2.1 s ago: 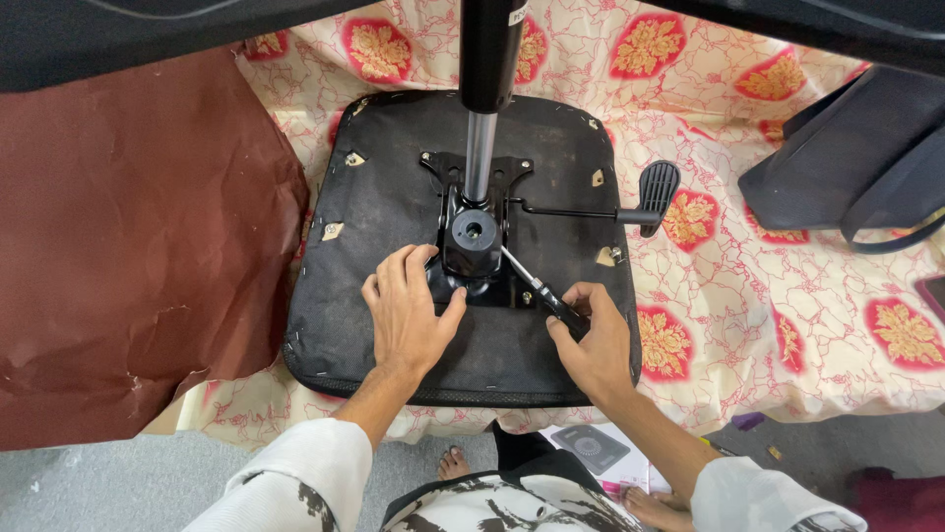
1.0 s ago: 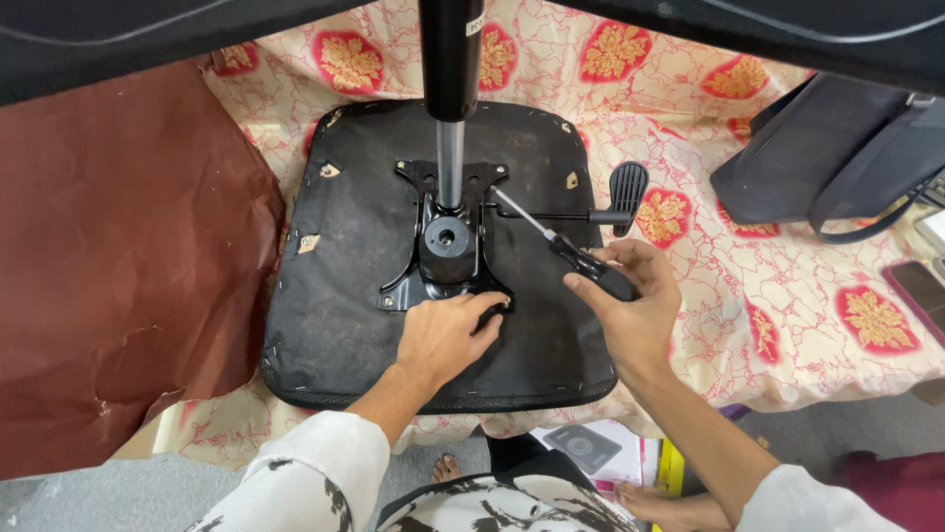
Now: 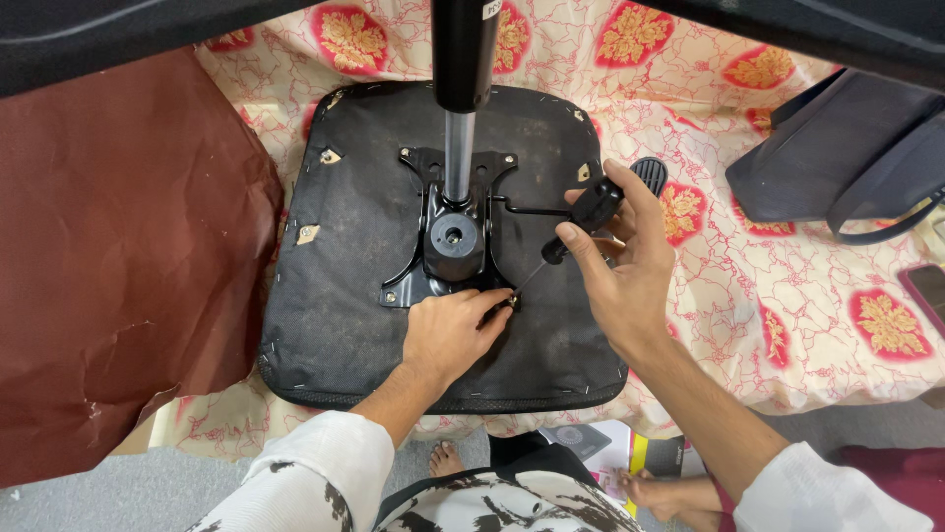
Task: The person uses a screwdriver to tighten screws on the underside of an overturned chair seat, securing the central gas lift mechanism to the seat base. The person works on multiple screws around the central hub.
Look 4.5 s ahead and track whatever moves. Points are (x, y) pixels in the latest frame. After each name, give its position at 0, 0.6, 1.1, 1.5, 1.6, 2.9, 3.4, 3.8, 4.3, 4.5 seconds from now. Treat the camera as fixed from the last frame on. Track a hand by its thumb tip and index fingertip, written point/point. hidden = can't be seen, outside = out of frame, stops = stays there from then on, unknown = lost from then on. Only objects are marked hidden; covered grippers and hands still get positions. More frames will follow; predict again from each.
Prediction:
black-handled screwdriver: (567, 238) (548, 238) (541, 235) (537, 235) (535, 235) (535, 235) (525, 234) (522, 234) (513, 234) (525, 233)
right hand: (562, 230)/(609, 165) (552, 232)/(578, 169) (549, 224)/(568, 181) (540, 225)/(563, 187) (527, 230)/(560, 194) (536, 228)/(562, 193) (531, 227)/(545, 189) (537, 222)/(540, 192) (497, 240)/(521, 205) (509, 238)/(546, 196)

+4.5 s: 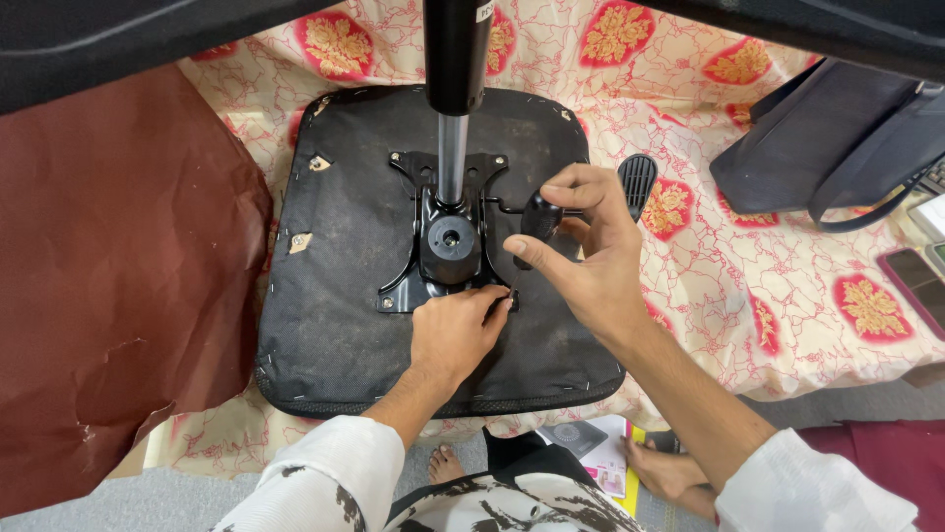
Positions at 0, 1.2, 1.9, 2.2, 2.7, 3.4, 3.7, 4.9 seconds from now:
black-handled screwdriver: (530, 238) (522, 237) (540, 244) (555, 241) (558, 228) (520, 235) (513, 238) (540, 230)
right hand: (514, 244)/(549, 201) (519, 249)/(536, 202) (546, 242)/(567, 193) (554, 231)/(598, 191) (565, 215)/(593, 180) (505, 221)/(539, 185) (503, 228)/(520, 188) (543, 216)/(553, 172)

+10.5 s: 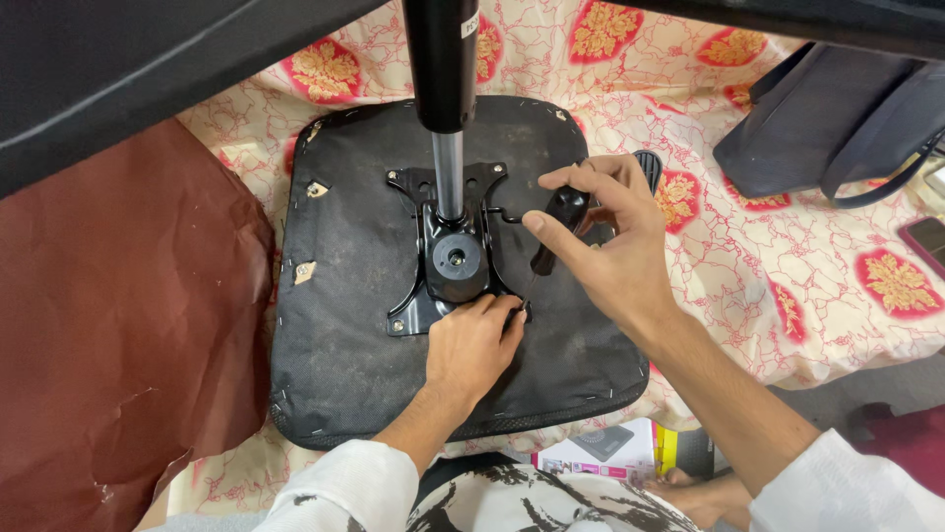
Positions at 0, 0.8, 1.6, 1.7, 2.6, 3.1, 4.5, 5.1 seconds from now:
black-handled screwdriver: (551, 245) (533, 240) (521, 245) (528, 246) (535, 249) (531, 245) (571, 308) (573, 308)
right hand: (532, 222)/(545, 181) (532, 222)/(540, 170) (514, 232)/(522, 193) (510, 231)/(528, 192) (516, 225)/(539, 192) (531, 236)/(546, 170) (539, 288)/(546, 251) (539, 288)/(547, 252)

